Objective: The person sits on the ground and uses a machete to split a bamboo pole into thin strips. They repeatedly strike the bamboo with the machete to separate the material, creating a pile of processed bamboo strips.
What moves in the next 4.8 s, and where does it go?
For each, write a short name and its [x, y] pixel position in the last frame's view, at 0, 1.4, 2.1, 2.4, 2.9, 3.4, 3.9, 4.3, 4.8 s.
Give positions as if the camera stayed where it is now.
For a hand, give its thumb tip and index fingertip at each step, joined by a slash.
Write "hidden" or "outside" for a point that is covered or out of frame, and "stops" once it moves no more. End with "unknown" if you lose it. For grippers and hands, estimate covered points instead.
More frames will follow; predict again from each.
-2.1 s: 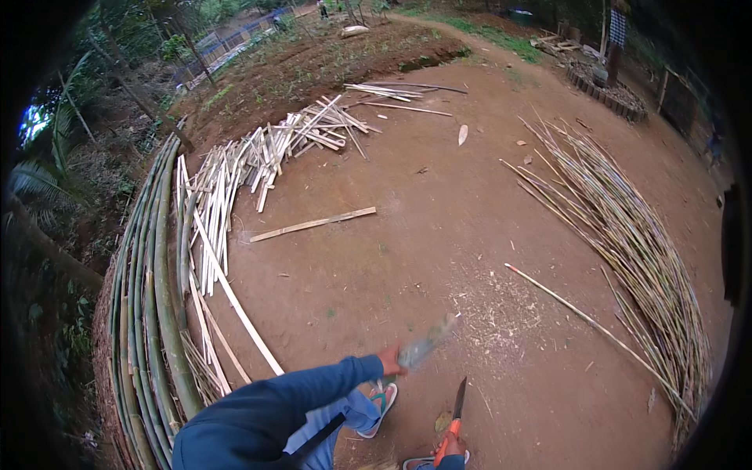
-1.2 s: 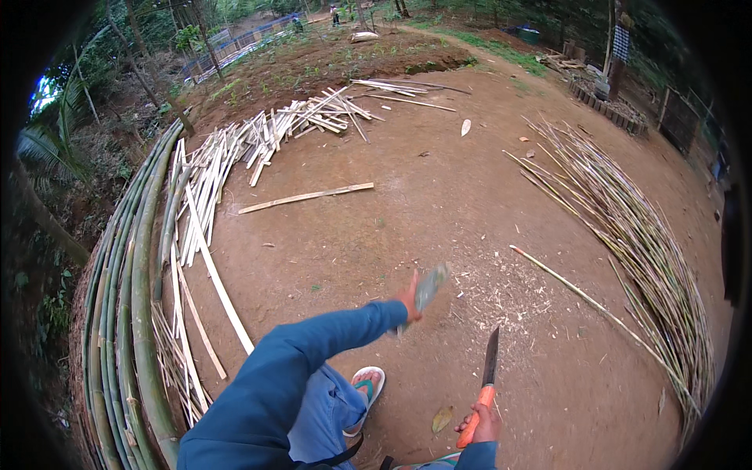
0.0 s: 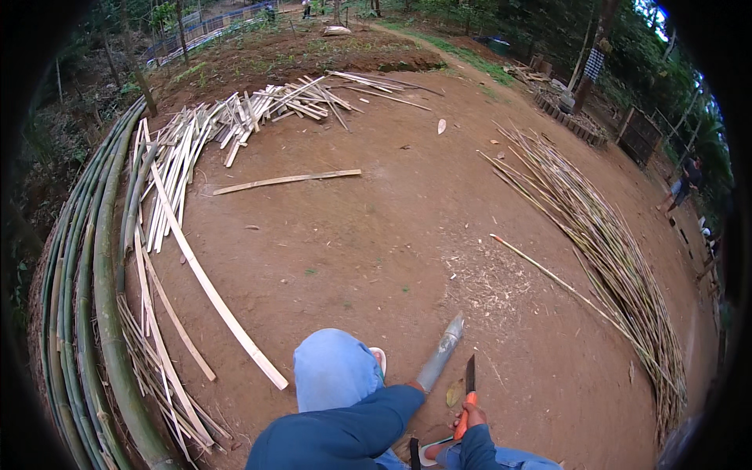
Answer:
machete with orange handle: [470, 395] [457, 398] [446, 373] [442, 363] [488, 350] [495, 362] [454, 369] [449, 377] [472, 393]
short green bamboo section: [441, 354] [445, 345] [445, 345] [446, 340] [481, 315] [482, 293] [450, 324] [455, 347] [455, 347]
left hand: [427, 391]/[412, 381] [450, 283]/[441, 268] [370, 240]/[365, 237] [380, 231]/[371, 226] [453, 348]/[455, 353] [451, 298]/[448, 283] [443, 381]/[445, 387] [421, 392]/[431, 397] [382, 334]/[368, 326]
right hand: [465, 403]/[463, 408] [441, 411]/[442, 415] [549, 286]/[558, 283] [424, 373]/[425, 374] [459, 373]/[460, 374] [473, 382]/[471, 385] [441, 384]/[439, 391] [434, 401]/[436, 403] [450, 401]/[451, 407]

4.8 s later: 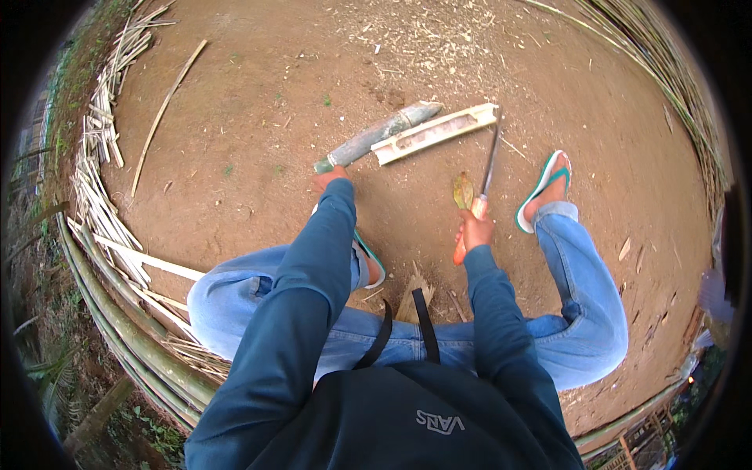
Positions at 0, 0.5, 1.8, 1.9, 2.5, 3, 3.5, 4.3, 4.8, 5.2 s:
machete with orange handle: [485, 188] [478, 185] [421, 166] [452, 157] [515, 169] [455, 118] [451, 112] [440, 147] [443, 168] [451, 161]
short green bamboo section: [435, 133] [435, 133] [419, 120] [410, 93] stops
green-backed split bamboo strip: [378, 135] [365, 130] [272, 6] [323, 34] [382, 81] [429, 131] [429, 141] [420, 117] [431, 103] [506, 103]
pale pointed bamboo strip: hidden hidden hidden hidden hidden hidden hidden hidden [444, 177] [407, 178]
left hand: [338, 169]/[319, 171] [338, 168]/[325, 157] outside [264, 3]/[253, 1] [338, 46]/[331, 34] [426, 102]/[406, 90] [432, 126]/[413, 119] [406, 105]/[388, 78] [376, 109]/[360, 100] [314, 94]/[307, 96]
right hand: [462, 210]/[466, 217] [458, 202]/[462, 209] [406, 194]/[411, 201] [426, 188]/[432, 195] [474, 209]/[480, 214] [447, 210]/[463, 203] [453, 198]/[460, 197] [443, 190]/[450, 186] [449, 202]/[456, 202] [444, 197]/[455, 202]

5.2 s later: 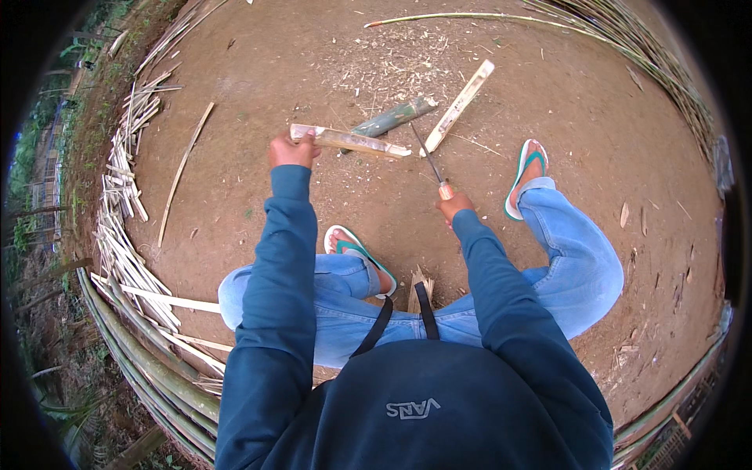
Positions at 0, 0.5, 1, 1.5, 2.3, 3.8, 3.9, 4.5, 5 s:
machete with orange handle: [435, 170] [432, 161] [466, 187] [485, 169] [419, 179] [360, 183] [356, 186] [380, 177] [408, 172]
green-backed split bamboo strip: [458, 106] [458, 106] [440, 93] [400, 113] [397, 157] [408, 121] [409, 119] [419, 111] [424, 129]
pale pointed bamboo strip: [351, 141] [361, 172] [378, 160] stops
left hand: [310, 131]/[306, 134] [309, 174]/[295, 167] [413, 146]/[404, 135] [390, 108]/[383, 106] [362, 156]/[353, 153] [347, 185]/[338, 184] [348, 185]/[339, 184] [349, 183]/[341, 182] [348, 176]/[340, 176]
right hand: [435, 203]/[446, 206] [425, 190]/[432, 197] [453, 211]/[459, 216] [473, 186]/[478, 196] [418, 223]/[428, 216] [403, 225]/[407, 218] [404, 225]/[408, 218] [411, 219]/[415, 215] [430, 208]/[433, 209]

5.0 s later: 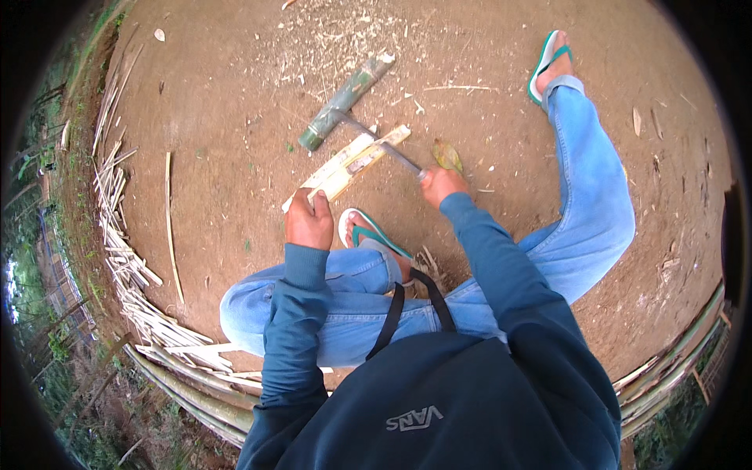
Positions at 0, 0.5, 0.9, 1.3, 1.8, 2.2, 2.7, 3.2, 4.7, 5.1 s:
machete with orange handle: [390, 149] [401, 152] [381, 167] [400, 174] [416, 159] [421, 156] [427, 163] [395, 170] [392, 158] [394, 166]
left hand: [320, 191]/[313, 193] [305, 182]/[303, 179] [311, 190]/[310, 183] [312, 188]/[315, 187] [316, 188]/[320, 186] [309, 180]/[314, 173] [300, 183]/[309, 175] [299, 185]/[311, 178] [298, 184]/[302, 190] [297, 182]/[301, 189]
right hand: [427, 181]/[432, 180] [434, 184]/[440, 179] [429, 197]/[434, 190] [422, 201]/[423, 196] [441, 197]/[448, 195] [449, 190]/[454, 186] [441, 193]/[446, 190] [434, 201]/[439, 198] [434, 196]/[438, 189] [441, 192]/[446, 185]

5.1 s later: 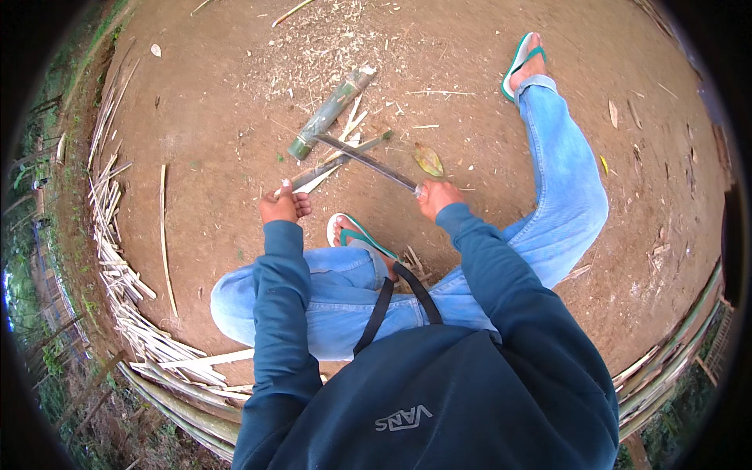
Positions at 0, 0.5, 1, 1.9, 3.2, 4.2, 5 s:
machete with orange handle: [381, 167] [398, 168] [397, 174] [378, 177] [383, 170] [368, 173] [405, 157]
left hand: [288, 181]/[293, 188] [289, 181]/[291, 189] [292, 179]/[288, 180] [302, 182]/[293, 179] [307, 187]/[299, 178] [299, 186]/[297, 177] [299, 190]/[304, 175]
right hand: [426, 190]/[431, 184] [422, 192]/[427, 187] [423, 196]/[426, 192] [418, 201]/[422, 198] [426, 199]/[431, 196] [416, 199]/[421, 197] [427, 191]/[434, 189]

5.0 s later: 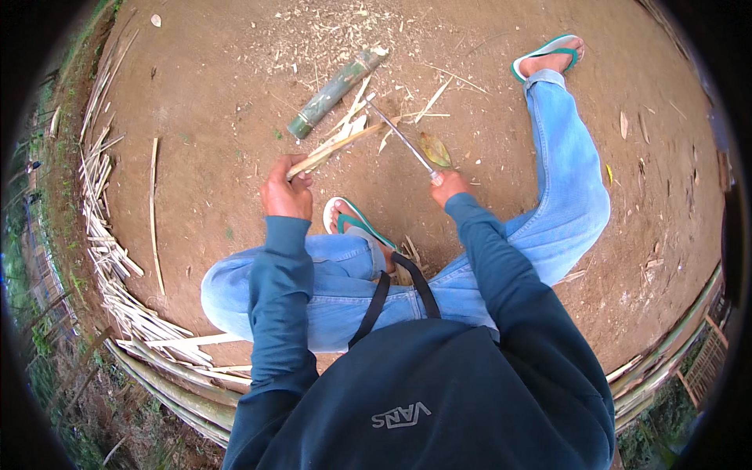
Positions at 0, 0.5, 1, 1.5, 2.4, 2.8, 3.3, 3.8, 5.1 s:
machete with orange handle: [409, 145] [372, 163] [407, 145] [365, 162] [379, 160] [388, 152] [403, 158] [400, 152] [412, 139]
left hand: [297, 175]/[303, 159] [297, 177]/[299, 162] [295, 175]/[299, 159] [296, 174]/[297, 160] [297, 170]/[291, 164] [298, 167]/[293, 163] [285, 166]/[290, 162] [280, 165]/[285, 160] [273, 165]/[286, 176]
right hand: [430, 181]/[436, 180] [418, 195]/[424, 194] [432, 184]/[437, 180] [416, 190]/[422, 186] [418, 193]/[423, 187] [426, 187]/[432, 182] [428, 191]/[431, 186] [432, 185]/[438, 182] [431, 179]/[437, 173]

